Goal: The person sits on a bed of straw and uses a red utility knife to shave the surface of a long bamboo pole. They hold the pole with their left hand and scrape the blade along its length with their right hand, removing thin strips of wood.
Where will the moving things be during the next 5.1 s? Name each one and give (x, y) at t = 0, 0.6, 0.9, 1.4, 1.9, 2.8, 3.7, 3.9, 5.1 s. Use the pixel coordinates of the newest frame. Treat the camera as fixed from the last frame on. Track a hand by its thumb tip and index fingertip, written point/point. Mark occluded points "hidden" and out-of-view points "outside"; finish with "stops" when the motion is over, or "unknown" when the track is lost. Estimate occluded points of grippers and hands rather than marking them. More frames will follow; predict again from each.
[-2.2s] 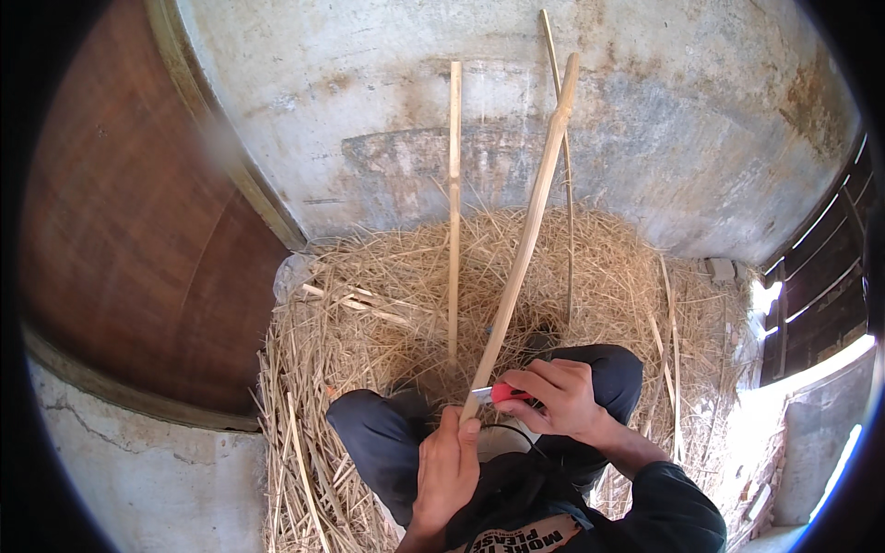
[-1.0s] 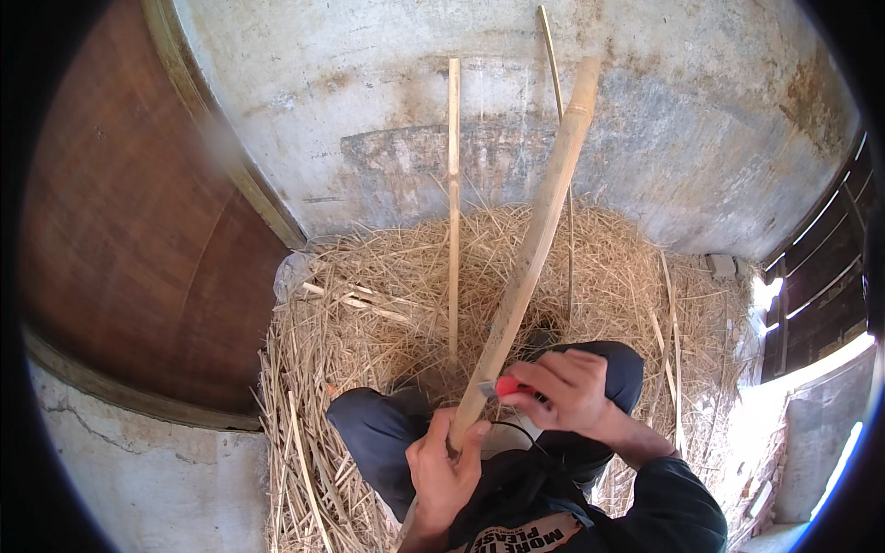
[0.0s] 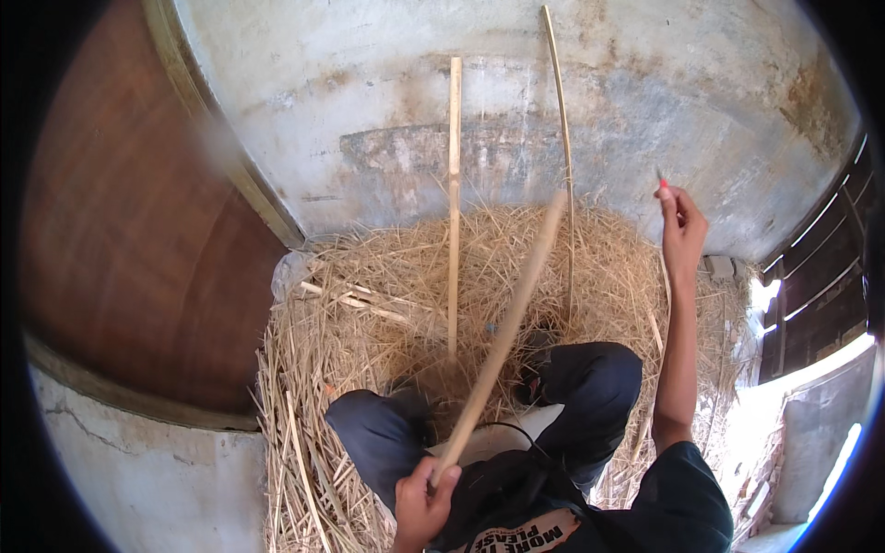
long split bamboo pole: (502, 346) (519, 277) (519, 277) (524, 280) (520, 337) (485, 340) (506, 324) (504, 324) (471, 292)
red utility knife: (665, 188) (498, 398) (498, 400) (508, 395) (602, 238) (654, 188) (581, 226) (584, 221) (625, 277)
left hand: (455, 466)/(449, 472) (479, 418)/(466, 410) (478, 419)/(465, 411) (483, 423)/(466, 420) (476, 462)/(461, 460) (448, 472)/(448, 472) (458, 446)/(453, 444) (458, 445)/(452, 443) (444, 412)/(450, 410)
right hand: (662, 189)/(656, 186) (490, 411)/(500, 381) (491, 412)/(500, 383) (496, 403)/(511, 379) (586, 240)/(593, 229) (651, 189)/(644, 192) (570, 226)/(569, 216) (564, 223)/(570, 219) (606, 280)/(606, 291)

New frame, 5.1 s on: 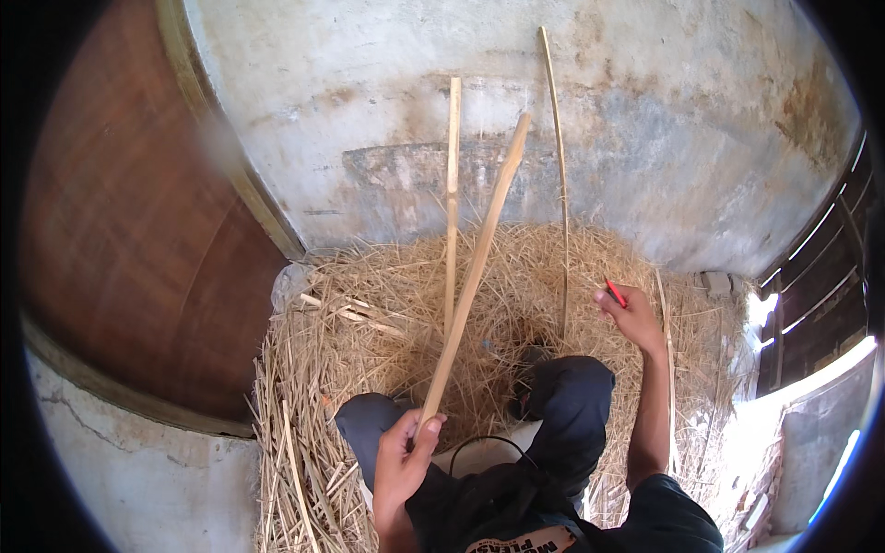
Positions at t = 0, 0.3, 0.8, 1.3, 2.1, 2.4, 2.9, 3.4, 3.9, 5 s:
long split bamboo pole: (463, 307) (527, 306) (551, 299) (502, 282) (512, 277) (523, 307) (502, 280) (508, 282) (507, 305) (501, 279)
red utility knife: (615, 293) (551, 323) (580, 293) (499, 400) (487, 405) (569, 294) (494, 414) (479, 420) (521, 343) (475, 421)
left hand: (436, 423)/(442, 421) (484, 407)/(478, 396) (471, 449)/(460, 434) (459, 425)/(445, 419) (463, 428)/(451, 425) (467, 454)/(455, 450) (455, 441)/(448, 431) (457, 440)/(448, 428) (458, 461)/(446, 451) (462, 439)/(440, 433)
right hand: (596, 296)/(597, 307) (520, 328)/(499, 311) (563, 284)/(533, 288) (487, 415)/(494, 383) (482, 414)/(489, 386) (549, 304)/(554, 289) (487, 421)/(492, 396) (473, 431)/(479, 402) (518, 346)/(526, 327) (467, 432)/(475, 403)

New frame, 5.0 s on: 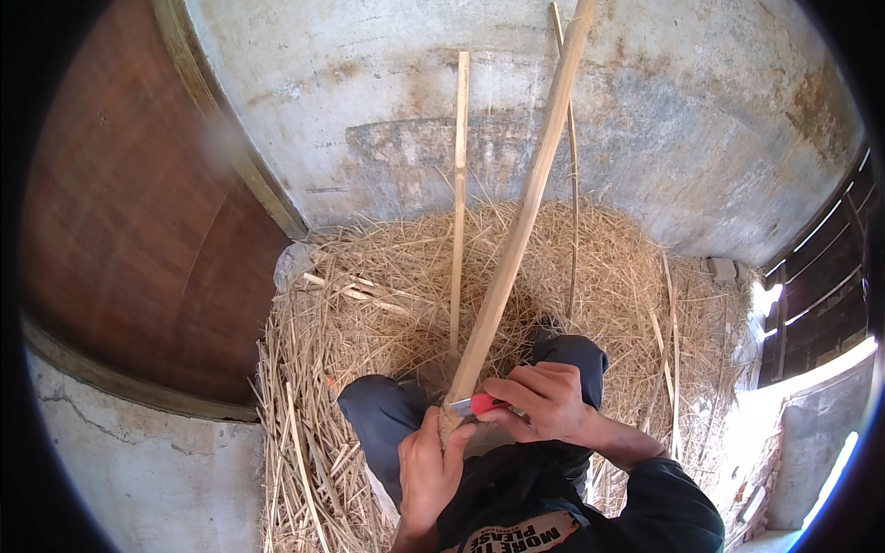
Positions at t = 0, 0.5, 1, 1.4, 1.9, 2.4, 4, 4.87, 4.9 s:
long split bamboo pole: (513, 256) (514, 254) (501, 283) (522, 259) (522, 260) (533, 316) (522, 274) (514, 268) (514, 268)
red utility knife: (487, 404) (490, 400) (542, 344) (490, 407) (497, 392) (594, 272) (521, 352) (553, 326) (555, 334)
left hand: (472, 422)/(449, 416) (467, 428)/(445, 420) (465, 441)/(439, 442) (471, 430)/(446, 432) (469, 428)/(446, 435) (476, 459)/(454, 457) (469, 439)/(446, 444) (446, 434)/(465, 455) (446, 433)/(466, 456)
right hand: (478, 415)/(487, 385) (487, 397)/(497, 373) (529, 350)/(537, 333) (485, 415)/(490, 388) (491, 398)/(504, 371) (578, 279)/(580, 266) (506, 365)/(521, 340) (533, 335)/(532, 304) (529, 338)/(527, 303)

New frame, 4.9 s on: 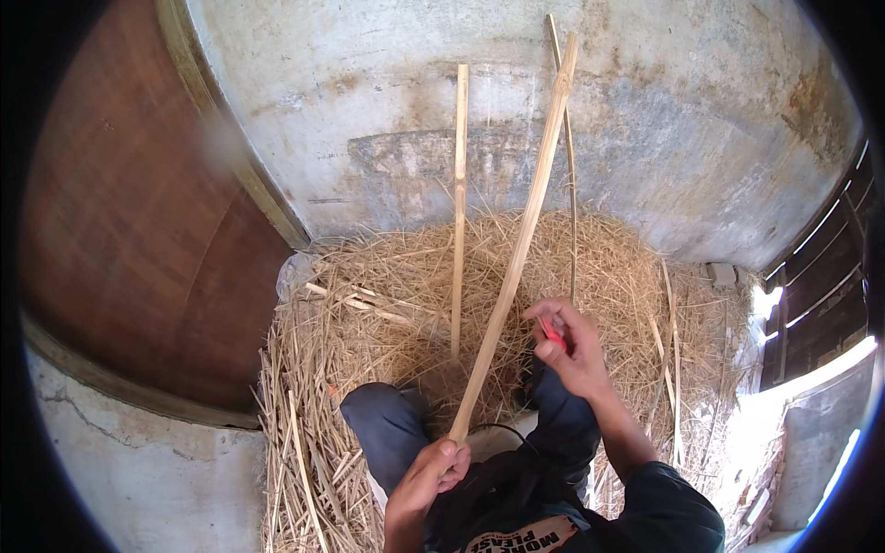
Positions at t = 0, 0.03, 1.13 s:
long split bamboo pole: (513, 276) (514, 277) (568, 298)
red utility knife: (552, 333) (554, 340) (610, 258)
left hand: (448, 439)/(466, 460) (448, 438)/(467, 462) (459, 452)/(478, 490)
right hand: (532, 342)/(530, 312) (528, 345)/(526, 311) (574, 255)/(569, 251)

